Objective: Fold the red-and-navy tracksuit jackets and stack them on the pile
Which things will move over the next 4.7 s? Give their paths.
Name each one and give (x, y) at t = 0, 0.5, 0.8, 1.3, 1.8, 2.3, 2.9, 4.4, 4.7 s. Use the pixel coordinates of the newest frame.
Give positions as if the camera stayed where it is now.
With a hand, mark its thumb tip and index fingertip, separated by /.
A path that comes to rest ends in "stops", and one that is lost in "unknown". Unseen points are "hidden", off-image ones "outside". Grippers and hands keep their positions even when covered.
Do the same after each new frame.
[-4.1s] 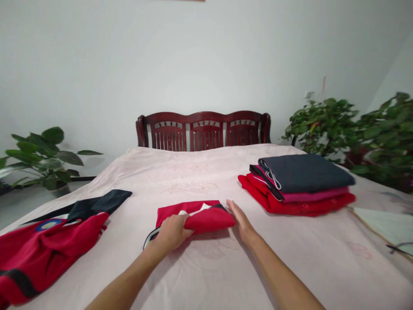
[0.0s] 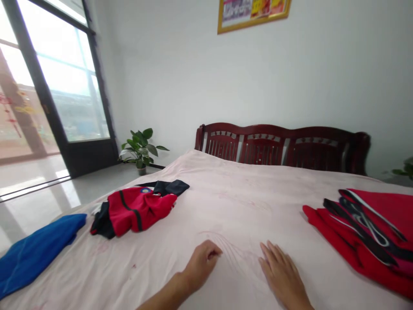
red, navy and white tracksuit jacket with blue badge: (139, 207) (142, 206) (142, 201) (198, 244) (201, 246) (204, 247) (202, 251) (203, 264) (203, 264)
left hand: (213, 254)/(220, 254) (142, 220)/(138, 209) (133, 196)/(132, 194) (199, 253)/(203, 248) unknown
right hand: (262, 260)/(261, 245) (263, 258)/(261, 245) (264, 257)/(261, 245) (270, 255)/(265, 249) (263, 256)/(259, 241) (267, 245)/(257, 235) (242, 234)/(238, 222) (230, 226)/(233, 227) (231, 224)/(234, 221)

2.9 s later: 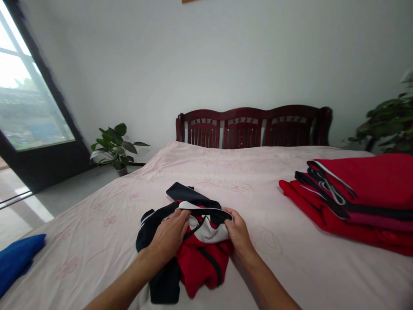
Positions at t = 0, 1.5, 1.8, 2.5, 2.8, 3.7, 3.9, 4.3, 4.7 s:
red, navy and white tracksuit jacket with blue badge: (192, 241) (195, 252) (194, 253) (195, 253) (195, 254) (194, 257) stops
left hand: (188, 222)/(194, 214) (204, 218)/(207, 215) (205, 216)/(207, 217) (205, 214)/(207, 217) (202, 214)/(206, 217) (202, 225)/(203, 221) (201, 227)/(202, 221) stops
right hand: (224, 220)/(220, 208) (212, 215)/(215, 215) (212, 213)/(216, 209) (213, 213)/(218, 207) (212, 218)/(214, 211) (219, 230)/(210, 231) stops

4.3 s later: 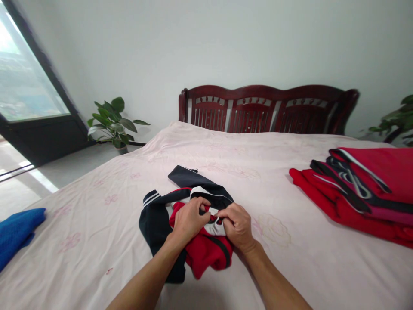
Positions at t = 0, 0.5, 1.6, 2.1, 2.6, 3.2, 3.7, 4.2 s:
red, navy and white tracksuit jacket with blue badge: (195, 235) (195, 235) (236, 214) (238, 210) (224, 189) (223, 189) (217, 200) (225, 188)
left hand: (206, 212)/(209, 205) (206, 212)/(209, 206) (184, 211)/(188, 192) (171, 191)/(179, 181) (187, 146)/(184, 133) (176, 188)/(173, 183) (160, 200)/(156, 198) unknown

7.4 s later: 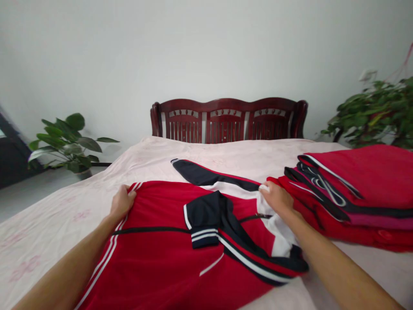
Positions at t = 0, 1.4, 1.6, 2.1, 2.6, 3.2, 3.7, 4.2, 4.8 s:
red, navy and white tracksuit jacket with blue badge: (190, 237) (189, 239) (189, 241) (187, 245) (188, 241) (190, 239) (192, 232) stops
left hand: (136, 191)/(134, 190) (110, 274)/(123, 260) (107, 271)/(118, 254) outside/(135, 290) outside/(133, 286) outside/(99, 284) (97, 253)/(102, 249) (112, 248)/(111, 245) (110, 249)/(109, 246)
right hand: (261, 190)/(264, 188) (286, 260)/(277, 264) (287, 258)/(277, 260) (279, 253)/(273, 257) (281, 254)/(271, 255) (272, 256)/(267, 250) (270, 239)/(264, 236) (258, 229)/(247, 212) (221, 203)/(216, 200)

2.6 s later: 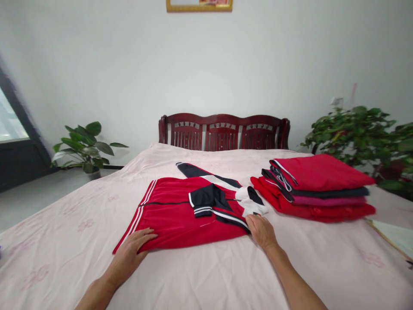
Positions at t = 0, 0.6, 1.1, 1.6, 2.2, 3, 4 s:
red, navy and white tracksuit jacket with blue badge: (192, 212) (193, 210) (194, 205) (196, 206) (195, 206) (196, 204) (196, 211)
left hand: (143, 249)/(157, 235) (126, 247)/(135, 234) (138, 212)/(136, 214) (142, 214)/(139, 215) (142, 214)/(139, 215) (138, 213)/(141, 209) (132, 231)/(133, 229)
right hand: (251, 220)/(246, 223) (245, 220)/(243, 220) (244, 210)/(242, 211) (237, 204)/(231, 196) (214, 189)/(211, 187) (229, 227)/(223, 216) (245, 220)/(238, 221)

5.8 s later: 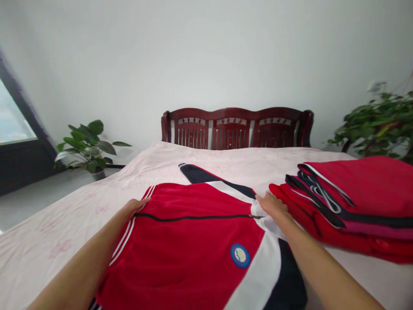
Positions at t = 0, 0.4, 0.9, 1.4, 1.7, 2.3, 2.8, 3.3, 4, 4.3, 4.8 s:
red, navy and white tracksuit jacket with blue badge: (197, 239) (192, 233) (195, 233) (191, 229) (193, 230) (195, 236) stops
right hand: (259, 195)/(266, 196) (253, 187)/(256, 189) (273, 199)/(271, 199) (271, 205)/(270, 204) (266, 201)/(267, 198) (206, 237)/(201, 218) (198, 275)/(183, 266) (241, 209)/(238, 199) (245, 231)/(242, 216) (251, 229)/(249, 215) (253, 229)/(250, 215)

